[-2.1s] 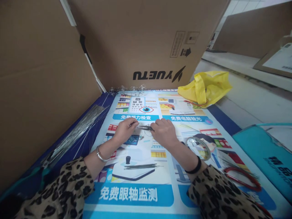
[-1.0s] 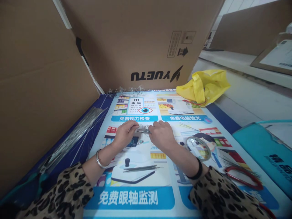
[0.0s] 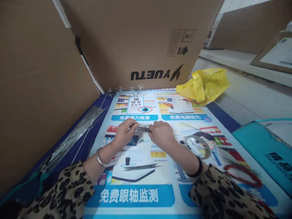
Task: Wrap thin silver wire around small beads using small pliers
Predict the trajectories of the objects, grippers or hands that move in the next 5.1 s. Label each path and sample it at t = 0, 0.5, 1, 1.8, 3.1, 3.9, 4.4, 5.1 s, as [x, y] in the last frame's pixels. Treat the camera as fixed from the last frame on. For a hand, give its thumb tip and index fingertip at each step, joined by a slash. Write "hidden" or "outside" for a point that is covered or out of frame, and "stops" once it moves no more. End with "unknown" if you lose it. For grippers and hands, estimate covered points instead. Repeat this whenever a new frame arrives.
silver wire loop with beads: [140, 130] [140, 130] [140, 130] [141, 131] [141, 134] stops

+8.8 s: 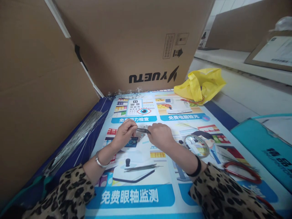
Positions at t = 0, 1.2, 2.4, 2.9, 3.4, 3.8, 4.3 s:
silver wire loop with beads: [139, 133] [138, 131] [140, 129] [139, 127] [138, 129] [138, 131] [136, 130]
left hand: [137, 127]/[136, 131] [136, 127]/[135, 128] [136, 128]/[136, 130] [137, 127]/[137, 122] [136, 129]/[135, 127] stops

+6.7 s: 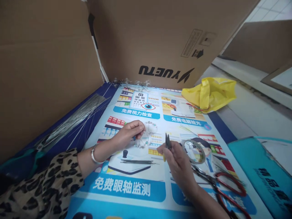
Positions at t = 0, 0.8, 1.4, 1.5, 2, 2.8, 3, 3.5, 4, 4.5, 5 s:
small needle-nose pliers: [168, 144] [158, 152] [159, 153] [158, 153] [159, 151] [158, 152] [158, 153] [158, 155] [159, 154] [161, 151] [161, 150]
silver wire loop with beads: [144, 139] [145, 147] [145, 150] [145, 150] [143, 151] [140, 152] [140, 152] [138, 154] [141, 153] [145, 142] [145, 141]
left hand: [144, 127]/[144, 131] [149, 136]/[148, 142] [151, 141]/[150, 145] [151, 141]/[150, 145] [150, 138]/[150, 143] [151, 139]/[151, 143] [153, 140]/[153, 145] [152, 143]/[152, 148] [153, 148]/[154, 144] [147, 143]/[152, 140] [151, 143]/[152, 145]
right hand: [164, 148]/[161, 149] [156, 155]/[156, 149] [157, 155]/[157, 151] [157, 156]/[157, 151] [157, 154]/[157, 153] [156, 156]/[157, 155] [156, 156]/[156, 154] [156, 157]/[157, 157] [156, 156]/[159, 162] [158, 153]/[160, 160] [158, 152]/[158, 158]

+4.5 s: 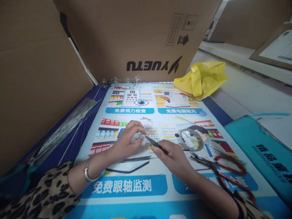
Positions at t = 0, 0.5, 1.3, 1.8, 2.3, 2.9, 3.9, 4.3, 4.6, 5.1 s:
silver wire loop with beads: [139, 138] [139, 138] [138, 145] [137, 151] [133, 153] stops
left hand: [142, 139]/[146, 135] [145, 139]/[146, 140] [145, 138]/[143, 142] [143, 141]/[141, 144] [142, 143]/[139, 146] [142, 144]/[139, 146] [141, 143]/[137, 147] stops
right hand: [154, 147]/[158, 154] [154, 146]/[156, 152] [153, 147]/[157, 154] [153, 150]/[156, 152] [152, 151]/[154, 152] stops

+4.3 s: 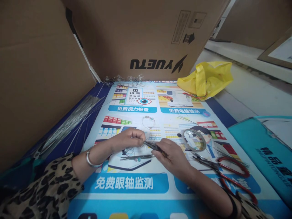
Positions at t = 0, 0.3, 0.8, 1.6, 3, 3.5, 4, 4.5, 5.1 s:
small needle-nose pliers: [156, 147] [156, 148] [156, 148] [161, 139] [160, 141] [159, 142] [160, 141] [159, 145] [167, 138]
silver wire loop with beads: [134, 151] [134, 152] [134, 152] [131, 145] [138, 139] [141, 132] [141, 141] [143, 146] [152, 152]
left hand: [144, 144]/[140, 146] [143, 145]/[140, 146] [143, 144]/[141, 146] [141, 134]/[138, 138] [144, 130]/[149, 132] [146, 133]/[148, 132] [147, 130]/[145, 133] [149, 132]/[148, 137] [155, 142]/[151, 145]
right hand: [153, 151]/[155, 152] [153, 152]/[155, 152] [153, 151]/[155, 153] [158, 142]/[164, 149] [156, 143]/[162, 150] [156, 144]/[161, 150] [157, 144]/[163, 150] [153, 148]/[159, 152] [160, 143]/[159, 140]

